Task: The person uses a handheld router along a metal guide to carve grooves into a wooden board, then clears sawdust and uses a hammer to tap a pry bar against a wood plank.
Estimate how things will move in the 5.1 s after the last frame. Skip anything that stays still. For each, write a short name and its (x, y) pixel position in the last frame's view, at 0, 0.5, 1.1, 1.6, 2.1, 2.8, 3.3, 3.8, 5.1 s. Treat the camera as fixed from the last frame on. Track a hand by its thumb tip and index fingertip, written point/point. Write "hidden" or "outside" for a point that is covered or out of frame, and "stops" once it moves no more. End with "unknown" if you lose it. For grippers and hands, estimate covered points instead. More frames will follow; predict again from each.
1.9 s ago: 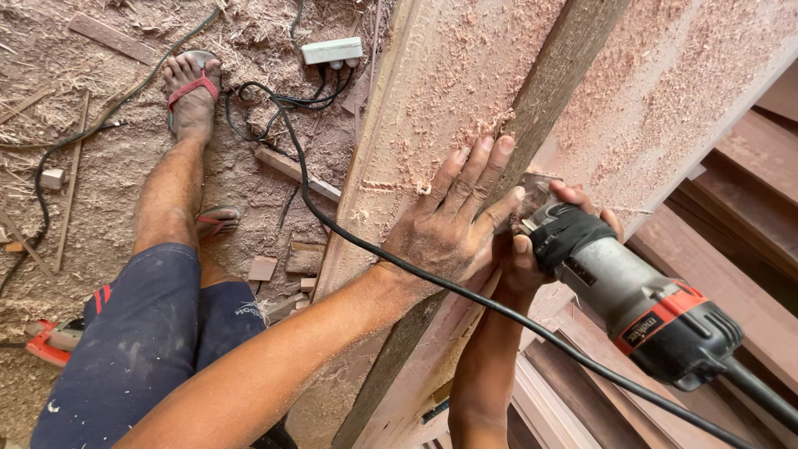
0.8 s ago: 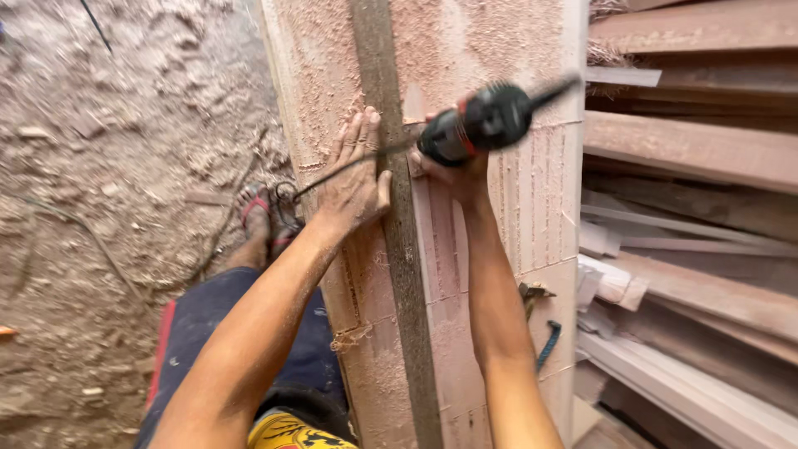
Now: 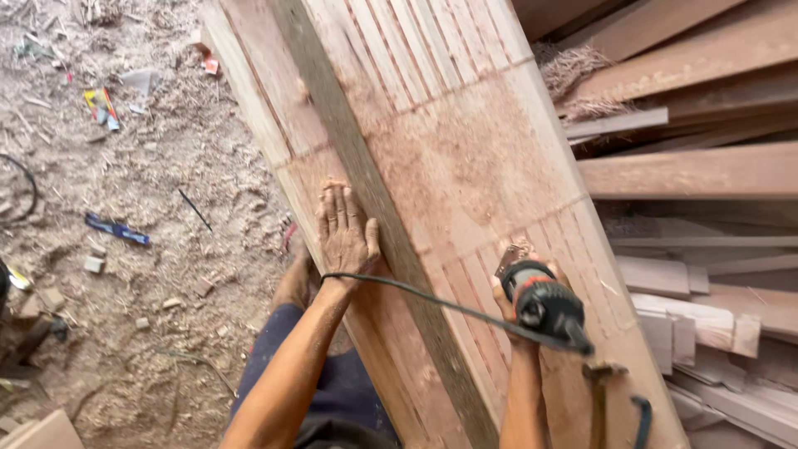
gray and black handheld router with orange band: (536, 296) (453, 135) (379, 93) (374, 92) (377, 90) (385, 89) (395, 91) (395, 90) (366, 42)
left hand: (372, 221)/(343, 189) (331, 121)/(298, 96) (338, 113)/(306, 92) (343, 124)/(317, 93) (359, 141)/(335, 87) (365, 142)/(337, 90) (366, 137)/(336, 90) (358, 137)/(330, 87) (360, 136)/(319, 79)
right hand: (494, 283)/(528, 261) (413, 135)/(458, 95) (354, 110)/(376, 46) (346, 127)/(364, 68) (354, 130)/(374, 78) (358, 130)/(379, 83) (357, 126)/(375, 77) (354, 115)/(369, 65) (328, 73)/(336, 32)

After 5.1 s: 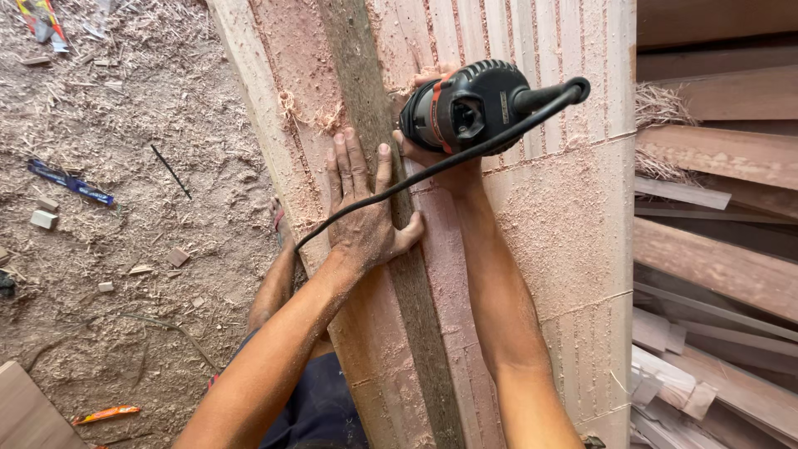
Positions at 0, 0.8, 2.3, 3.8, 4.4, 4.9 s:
gray and black handheld router with orange band: (459, 112) (452, 39) outside (485, 366) outside outside
left hand: (416, 212)/(381, 141) (416, 212)/(378, 139) (413, 211)/(381, 140) (441, 413)/(454, 368) outside outside/(307, 444)
right hand: (396, 137)/(422, 90) (386, 81)/(409, 44) outside (456, 371)/(512, 363) outside outside/(565, 437)

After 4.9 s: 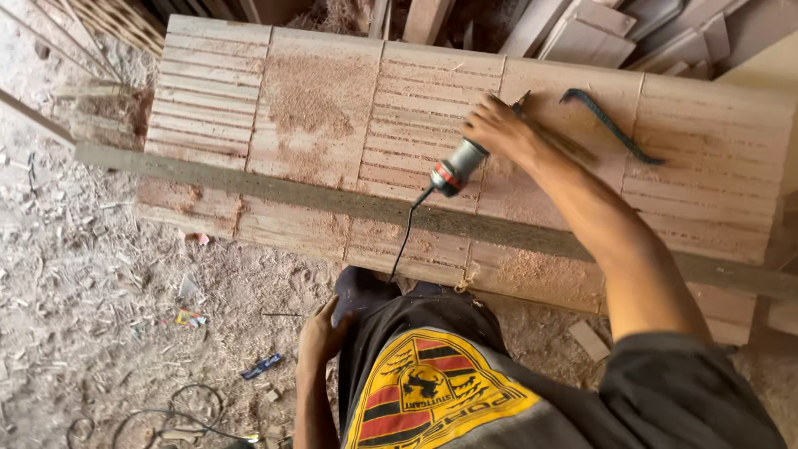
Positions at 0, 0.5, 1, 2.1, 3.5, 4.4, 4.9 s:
gray and black handheld router with orange band: (465, 158) (407, 132) (401, 124) stops
blue pry bar: (608, 123) (608, 123) (608, 123) (464, 158) (130, 158) (158, 167) (182, 185)
left hand: (352, 312)/(334, 294) (298, 288)/(288, 278) (311, 224)/(306, 209) (347, 270)/(338, 255) (142, 165)/(157, 178) (150, 167)/(162, 180) (137, 165)/(152, 176)
right hand: (492, 138)/(462, 125) (409, 113)/(407, 110) (571, 142)/(589, 123) (467, 186)/(465, 198) (134, 167)/(148, 174) (168, 178)/(176, 169) (187, 196)/(201, 203)

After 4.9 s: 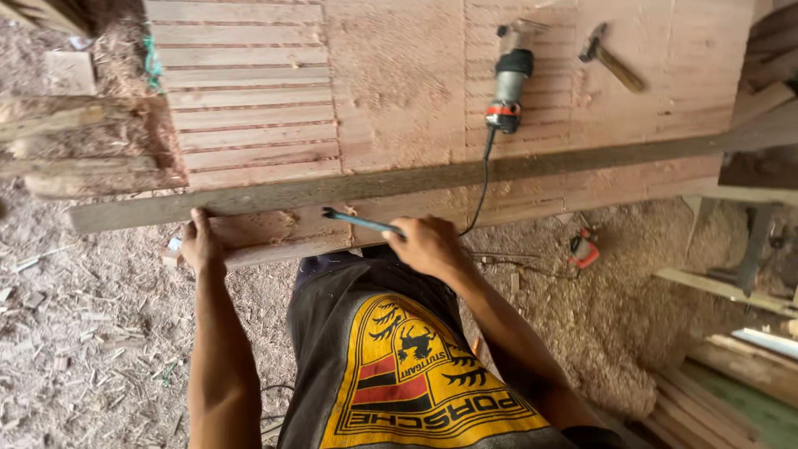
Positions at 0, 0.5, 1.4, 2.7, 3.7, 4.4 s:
blue pry bar: (364, 223) (555, 188) (591, 170) (599, 164) (603, 185) (683, 207)
left hand: (195, 209)/(204, 214) (264, 216)/(233, 215) (450, 194)/(433, 171) (447, 206)/(433, 168) (469, 320)/(452, 316) (503, 284)/(500, 299)
right hand: (387, 233)/(392, 234) (567, 206)/(574, 214) (605, 185)/(607, 189) (622, 169)/(618, 168) (608, 188)/(607, 198) (694, 210)/(685, 205)

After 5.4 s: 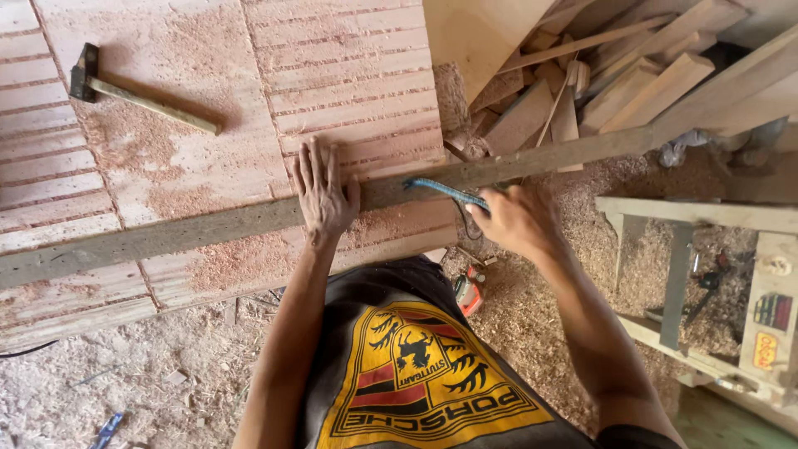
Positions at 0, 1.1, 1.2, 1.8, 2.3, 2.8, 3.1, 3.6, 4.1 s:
long gray-brown guide strip: (281, 213) (281, 213) (281, 213) (281, 213) (281, 213) (281, 213) (281, 213) (68, 251) (80, 242)
blue pry bar: (449, 191) (470, 184) (466, 183) (412, 144) (352, 146) (321, 81) (239, 56) (246, 68) (246, 68)
left hand: (352, 175)/(328, 142) (350, 173)/(329, 137) (350, 173)/(328, 137) (347, 217)/(329, 187) (318, 221)/(312, 203) (125, 300)/(130, 302) outside outside outside
right hand: (473, 207)/(488, 213) (496, 190)/(499, 179) (498, 194)/(502, 185) (438, 170)/(446, 164) (381, 176)/(392, 163) (335, 122)/(345, 118) (252, 112)/(249, 101) (184, 257)/(167, 219) (204, 237)/(200, 219)

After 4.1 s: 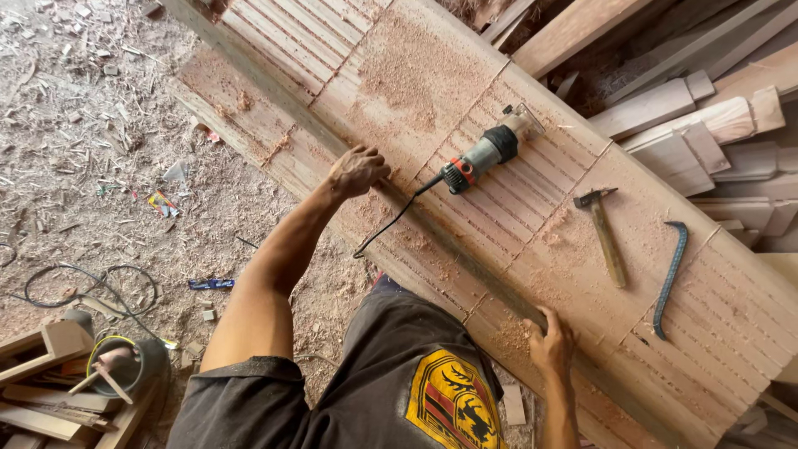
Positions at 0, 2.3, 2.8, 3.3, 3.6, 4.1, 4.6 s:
long gray-brown guide strip: (436, 231) (559, 373) (584, 395) (592, 400) (599, 405) (599, 397) (591, 393)
left hand: (382, 180)/(385, 174) (429, 269)/(431, 261) (517, 360)/(530, 329) (529, 365)/(541, 333) (532, 360)/(540, 331) (539, 355)/(538, 324) (533, 352)/(527, 320)
right hand: (529, 321)/(537, 308) outside outside outside outside outside outside

